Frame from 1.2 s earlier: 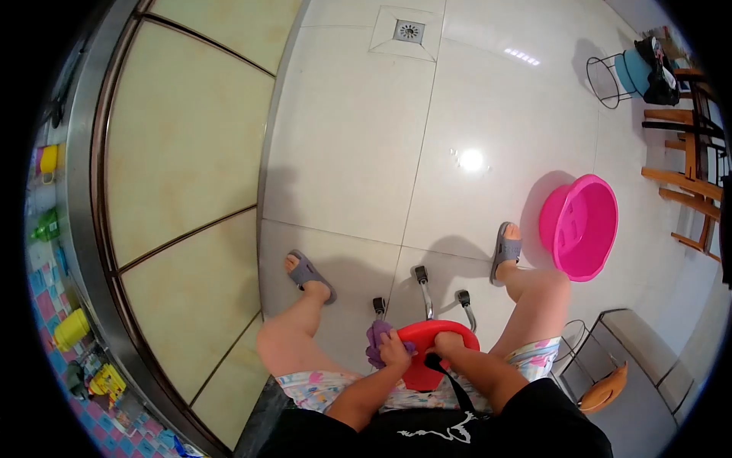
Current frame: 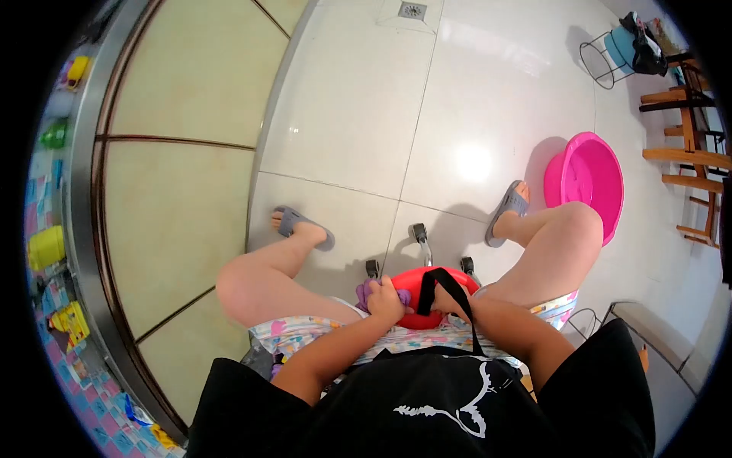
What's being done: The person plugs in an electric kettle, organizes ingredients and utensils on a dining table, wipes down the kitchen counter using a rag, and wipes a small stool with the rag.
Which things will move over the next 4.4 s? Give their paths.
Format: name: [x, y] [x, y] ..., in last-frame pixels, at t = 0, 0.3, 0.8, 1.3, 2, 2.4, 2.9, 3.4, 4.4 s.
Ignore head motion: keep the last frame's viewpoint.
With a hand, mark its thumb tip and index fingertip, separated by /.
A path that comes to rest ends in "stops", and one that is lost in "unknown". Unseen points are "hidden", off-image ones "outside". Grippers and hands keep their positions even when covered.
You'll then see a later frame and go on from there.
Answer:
purple rag: [368, 295] [384, 292] [374, 231] [405, 274] [376, 354] [366, 374] [343, 443] [364, 365] [370, 353]
red wheeled stool: [428, 297] [424, 289] [417, 309] stops
left hand: [411, 311]/[387, 282] [406, 311]/[384, 281] [379, 253]/[367, 217] [366, 344]/[363, 294] [340, 355]/[333, 351] [331, 377]/[323, 379] [280, 449]/[284, 441] [281, 371]/[296, 356] [288, 358]/[286, 350]
right hand: [416, 301]/[415, 301] [419, 304]/[418, 304] [421, 234]/[420, 228] [452, 246]/[432, 241] [400, 349]/[400, 328] [399, 370]/[395, 344] [432, 422]/[410, 372] [438, 353]/[419, 319] [474, 336]/[469, 327]

